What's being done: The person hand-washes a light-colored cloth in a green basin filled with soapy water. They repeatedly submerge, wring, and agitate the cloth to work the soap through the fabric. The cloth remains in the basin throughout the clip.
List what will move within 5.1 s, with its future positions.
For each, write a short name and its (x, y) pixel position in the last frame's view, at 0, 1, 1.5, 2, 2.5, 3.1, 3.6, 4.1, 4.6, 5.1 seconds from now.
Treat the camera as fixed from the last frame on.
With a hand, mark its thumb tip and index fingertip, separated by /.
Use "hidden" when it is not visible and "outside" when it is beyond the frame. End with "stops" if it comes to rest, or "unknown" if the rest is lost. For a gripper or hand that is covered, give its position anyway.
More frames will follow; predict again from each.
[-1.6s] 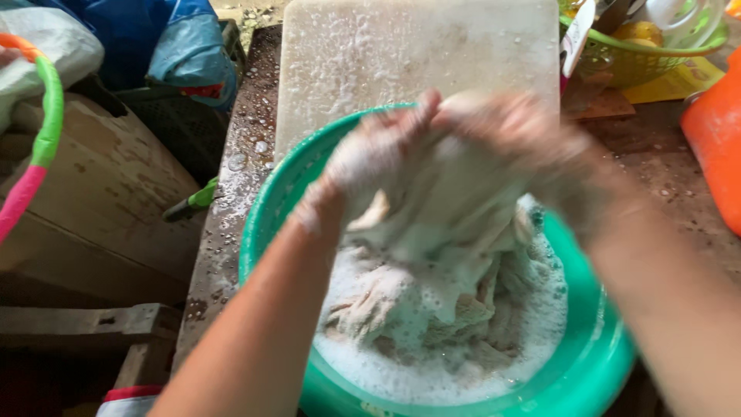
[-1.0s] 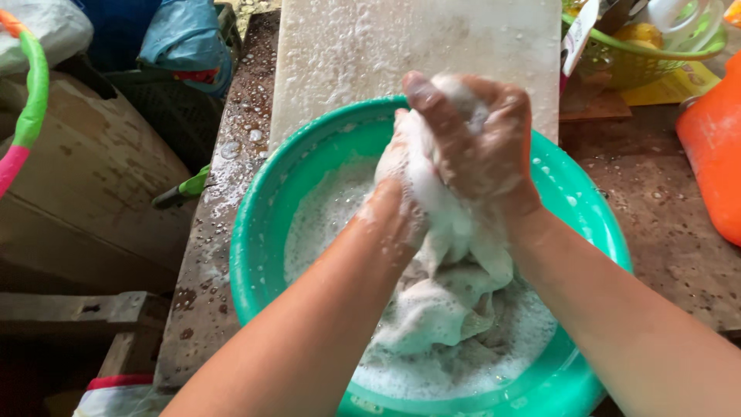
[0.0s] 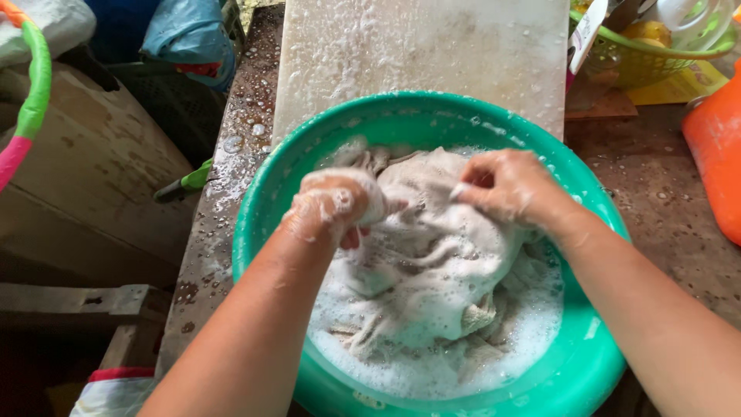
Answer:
beige cloth: (428, 249) (448, 227) (442, 222) (450, 247) (439, 244) (430, 224) (443, 238) (428, 250) (436, 233) (445, 241)
left hand: (384, 226)/(357, 216) (398, 134)/(396, 124) (340, 72)/(367, 76) (433, 116)/(459, 121) (445, 108)/(448, 136) (335, 82)/(384, 83) (410, 97)/(433, 106) (419, 172)/(387, 158) (397, 123)/(412, 127) (419, 132)/(445, 134)
right hand: (456, 193)/(461, 181) (533, 51)/(526, 56) (474, 125)/(474, 113) (419, 114)/(424, 116) (453, 103)/(473, 115) (461, 141)/(450, 121) (444, 112)/(442, 103) (471, 178)/(471, 166) (471, 143)/(467, 141) (409, 118)/(434, 142)

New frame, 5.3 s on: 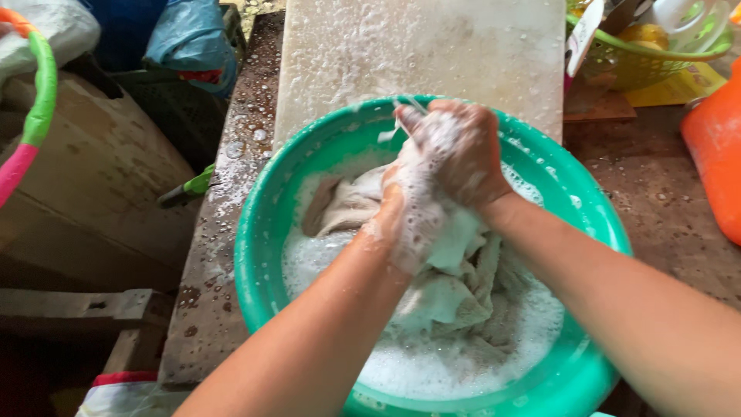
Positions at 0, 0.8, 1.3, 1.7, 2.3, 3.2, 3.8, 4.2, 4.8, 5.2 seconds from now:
beige cloth: (442, 246) (421, 221) (447, 238) (428, 243) (419, 221) (430, 241) (443, 226) (441, 243) (435, 249) (449, 209)
left hand: (413, 128)/(440, 137) (306, 53)/(329, 71) (421, 117)/(429, 124) (420, 121)/(408, 119) (342, 42)/(363, 43) (430, 117)/(450, 128) (417, 110)/(427, 122) (415, 100)/(427, 116) (377, 79)/(372, 75) (469, 142)/(467, 136)
right hand: (400, 119)/(413, 133) (484, 135)/(471, 124) (436, 94)/(445, 117) (448, 98)/(434, 107) (465, 161)/(468, 169) (460, 77)/(457, 81) (462, 90)/(447, 105) (439, 106)/(448, 113) (469, 184)/(466, 181) (514, 78)/(504, 64)

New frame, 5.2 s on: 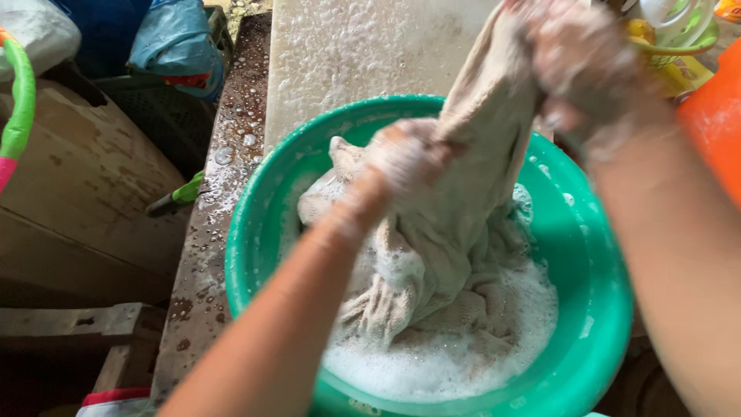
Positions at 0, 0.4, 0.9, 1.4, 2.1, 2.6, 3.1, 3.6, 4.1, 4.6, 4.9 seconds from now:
beige cloth: (446, 208) (432, 216) (441, 234) (408, 243) (416, 215) (438, 235) (432, 232) (440, 212) (432, 235) (432, 234) (399, 206)
left hand: (464, 141)/(462, 134) (348, 78)/(384, 96) (393, 111)/(416, 122) (371, 94)/(362, 102) (309, 67)/(355, 73) (402, 95)/(452, 96) (424, 101)/(448, 108) (374, 99)/(412, 105) (417, 111)/(436, 127) (429, 124)/(425, 129) (276, 41)/(315, 48)
right hand: (508, 74)/(497, 61) (469, 115)/(450, 112) (410, 109)/(435, 96) (439, 222)/(449, 199) (451, 182)/(435, 158) (395, 96)/(413, 118) (447, 100)/(444, 107) (464, 67)/(464, 84) (432, 87)/(451, 129) (432, 121)/(415, 136) (451, 168)/(433, 149)

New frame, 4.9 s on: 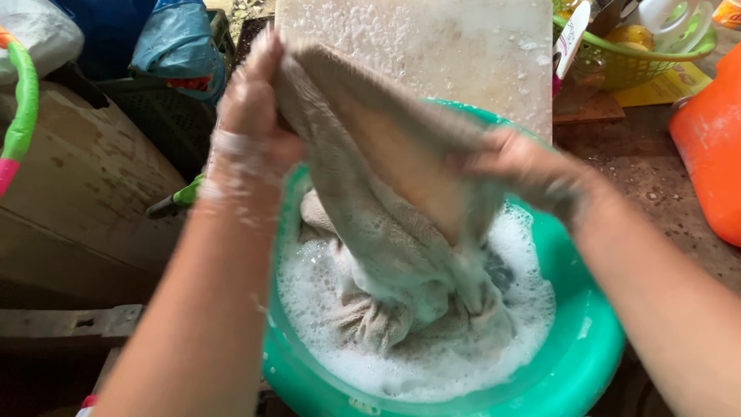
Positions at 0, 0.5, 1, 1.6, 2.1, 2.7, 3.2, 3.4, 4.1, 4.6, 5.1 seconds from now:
beige cloth: (399, 208) (446, 233) (439, 248) (425, 250) (473, 209) (413, 203) (439, 230) (439, 231) (456, 209) (407, 211) (434, 222)
left hand: (280, 46)/(318, 52) (408, 87)/(434, 93) (447, 214)/(413, 197) (428, 209)/(406, 176) (481, 261)/(469, 215) (342, 38)/(386, 50) (429, 103)/(468, 110) (432, 103)/(455, 126) (464, 218)/(433, 175) (333, 35)/(358, 31) (420, 108)/(443, 106)
right hand: (451, 171)/(434, 152) (401, 77)/(405, 84) (488, 149)/(495, 145) (476, 220)/(458, 195) (585, 63)/(579, 59) (460, 159)/(446, 145) (418, 103)/(432, 120) (452, 117)/(470, 122) (537, 56)/(518, 66) (453, 156)/(425, 150) (400, 80)/(427, 114)

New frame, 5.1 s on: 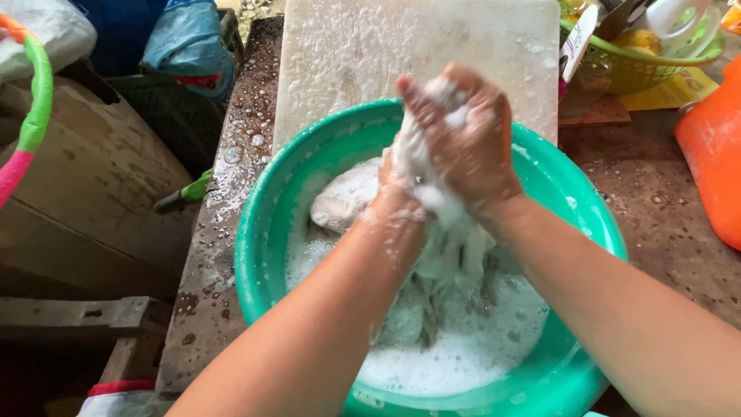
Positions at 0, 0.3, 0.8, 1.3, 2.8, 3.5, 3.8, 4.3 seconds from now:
beige cloth: (438, 220) (438, 225) (443, 223) (444, 209) (444, 196) (442, 229) (457, 225) (470, 207)
left hand: (425, 108)/(448, 107) (454, 108)/(465, 120) (439, 171)/(454, 157) (401, 109)/(438, 107) (367, 109)/(403, 118) (407, 113)/(454, 127) (423, 94)/(437, 148) (430, 191)/(416, 193)
right hand: (407, 79)/(433, 113) (427, 96)/(457, 121) (501, 90)/(508, 64) (419, 105)/(422, 92) (476, 106)/(464, 103) (416, 123)/(434, 146) (455, 104)/(462, 80) (540, 57)/(521, 66)

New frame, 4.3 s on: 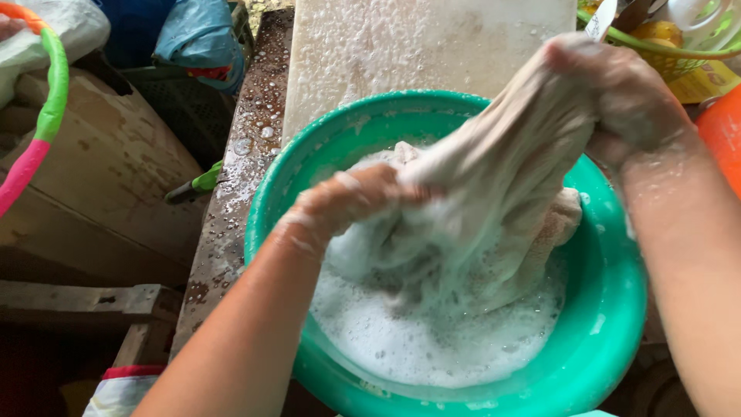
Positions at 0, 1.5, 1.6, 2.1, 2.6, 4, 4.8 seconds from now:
beige cloth: (480, 203) (443, 218) (448, 213) (453, 194) (454, 212) (426, 172) (449, 205)
left hand: (440, 185)/(425, 188) (362, 106)/(377, 111) (375, 103)/(382, 113) (387, 85)/(414, 88) (408, 113)/(440, 115) (285, 32)/(311, 39) (434, 106)/(459, 124)
right hand: (557, 48)/(536, 57) (444, 180)/(431, 178) (461, 161)/(441, 152) (466, 114)/(455, 114) (431, 90)/(432, 105) (492, 139)/(474, 131) (420, 97)/(437, 134)

